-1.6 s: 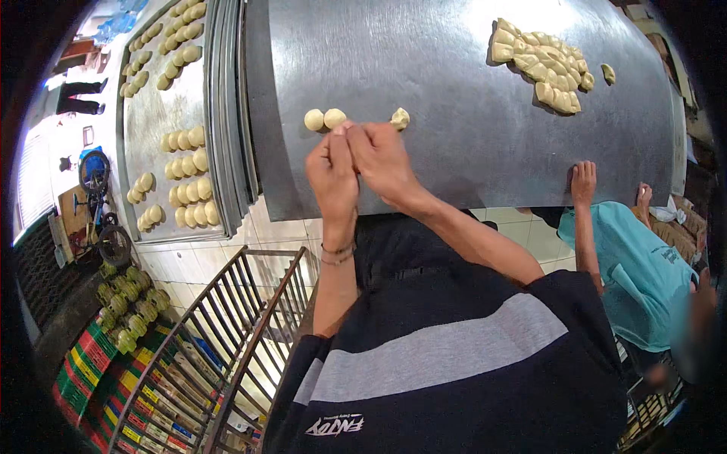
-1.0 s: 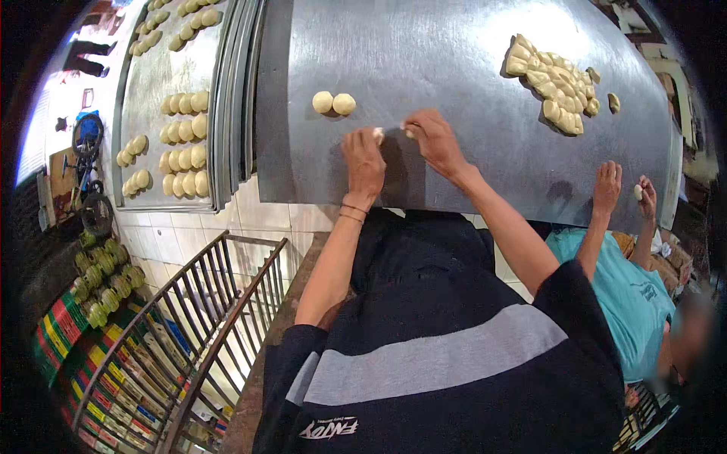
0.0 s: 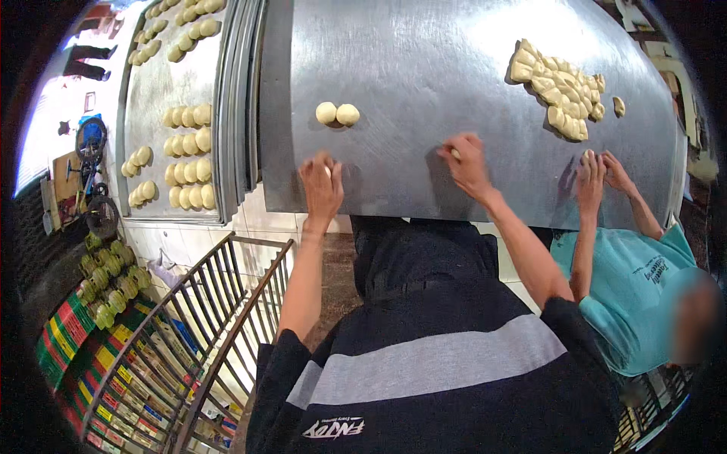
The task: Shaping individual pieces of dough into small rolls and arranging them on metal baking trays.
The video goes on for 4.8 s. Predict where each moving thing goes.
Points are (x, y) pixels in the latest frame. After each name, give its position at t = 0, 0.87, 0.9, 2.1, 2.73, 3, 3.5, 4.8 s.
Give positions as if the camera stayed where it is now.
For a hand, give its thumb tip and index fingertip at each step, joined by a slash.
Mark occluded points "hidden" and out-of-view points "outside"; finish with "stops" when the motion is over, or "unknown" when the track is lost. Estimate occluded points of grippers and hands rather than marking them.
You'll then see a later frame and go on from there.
round dough ball: (326, 112) (333, 114) (333, 113) (139, 195) stops
round dough ball: (348, 115) (350, 114) (347, 114) (144, 192) stops
small dough piece: (457, 152) (367, 118) (364, 116) (150, 189) stops
small dough piece: (327, 171) (321, 114) (320, 115) (133, 199) stops
oblong dough piece: hidden hidden hidden hidden (435, 137) (399, 135) (342, 91) (342, 64)
left hand: (318, 158)/(310, 148) (325, 123)/(329, 102) (323, 122)/(326, 101) (265, 177)/(272, 159) (347, 167)/(351, 151) (385, 119)/(382, 117) (356, 60)/(347, 89) (400, 118)/(395, 117)
right hand: (444, 143)/(450, 140) (365, 128)/(361, 107) (360, 125)/(356, 104) (512, 103)/(522, 100) (428, 136)/(432, 127) (395, 138)/(400, 115) (371, 100)/(365, 126) (407, 141)/(406, 130)

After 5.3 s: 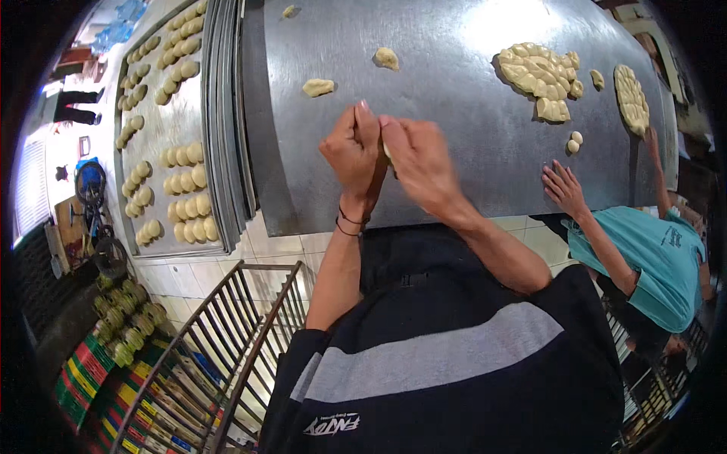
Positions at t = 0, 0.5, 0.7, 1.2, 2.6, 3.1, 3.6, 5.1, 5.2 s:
small dough lump: (386, 58) (386, 58) (386, 58) (386, 58) (386, 58) (386, 58) hidden (473, 116) (457, 89)
small dough lump: (381, 148) (360, 100) (303, 124) stops
oval dough lump: (390, 153) (415, 75) (414, 75) (414, 75) (414, 75) (414, 75) (414, 75) hidden hidden
small dough lump: hidden hidden hidden (402, 163) (361, 104) (361, 104) (361, 104) hidden hidden
cut dough chunk: hidden hidden hidden hidden (404, 134) (377, 143) (396, 127) hidden hidden
left hand: (361, 89)/(358, 123) (382, 141)/(371, 110) (377, 201)/(373, 175) (387, 168)/(385, 157) (350, 182)/(356, 166) (356, 131)/(358, 143) (349, 90)/(339, 99) (366, 141)/(363, 130) (370, 125)/(364, 115)
right hand: (384, 132)/(389, 163) (430, 129)/(432, 105) (509, 125)/(518, 118) (415, 165)/(413, 152) (399, 138)/(392, 121) (370, 140)/(370, 142) (384, 106)/(398, 128) (452, 115)/(457, 105) (438, 96)/(444, 85)

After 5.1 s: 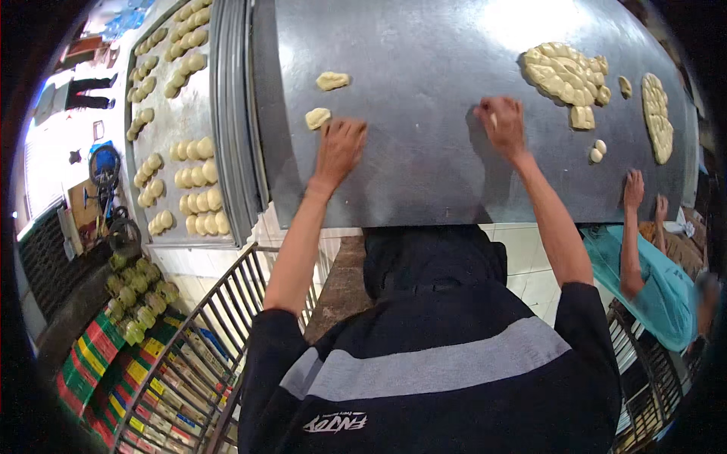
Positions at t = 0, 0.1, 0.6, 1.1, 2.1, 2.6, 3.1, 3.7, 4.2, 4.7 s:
oblong dough piece: (333, 81) (333, 81) (333, 81) (333, 81) (334, 105) (351, 113) outside outside stops
small dough lump: (494, 117) (479, 87) (455, 140) (372, 89) (372, 14) hidden hidden hidden hidden hidden
small dough lump: (317, 117) (317, 117) (317, 117) (317, 117) (317, 117) (341, 117) outside outside stops
small dough lump: hidden hidden (377, 149) (384, 94) outside hidden hidden hidden hidden hidden
left hand: (382, 137)/(379, 126) (387, 121)/(381, 110) (386, 163)/(377, 132) (334, 171)/(307, 151) (328, 170)/(306, 151) (324, 172)/(305, 153) (325, 172)/(306, 152) (330, 206)/(312, 180) (271, 253)/(277, 244) (200, 236)/(205, 248)
right hand: (473, 114)/(478, 104) (459, 93)/(466, 82) (452, 146)/(452, 119) (388, 100)/(378, 76) (335, 113)/(326, 97) (343, 118)/(344, 103) (441, 29)/(454, 12) (412, 71)/(413, 50) (388, 2)/outside (322, 105)/(324, 92)

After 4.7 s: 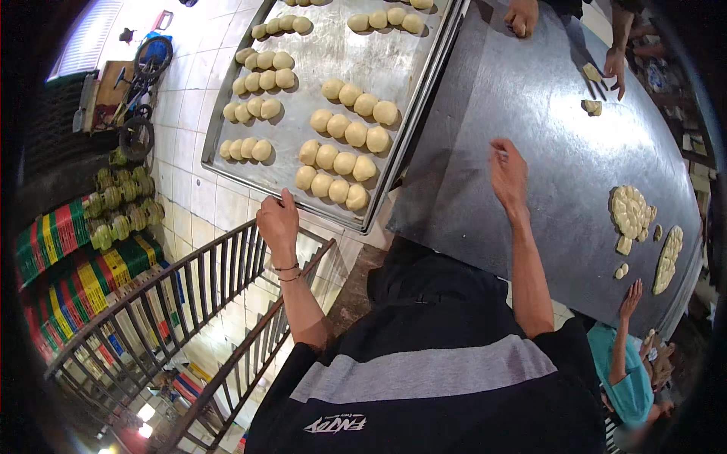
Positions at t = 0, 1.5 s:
round dough ball: (239, 149) (239, 113)
round dough ball: (250, 149) (246, 122)
small dough piece: (262, 150) (253, 135)
small dough piece: (227, 149) (233, 104)
metal baking tray with dough rolls: (335, 74) (388, 112)
left hand: (287, 190)/(280, 204) (326, 251)/(330, 232)
right hand: (494, 148)/(496, 137) (571, 93)/(571, 86)

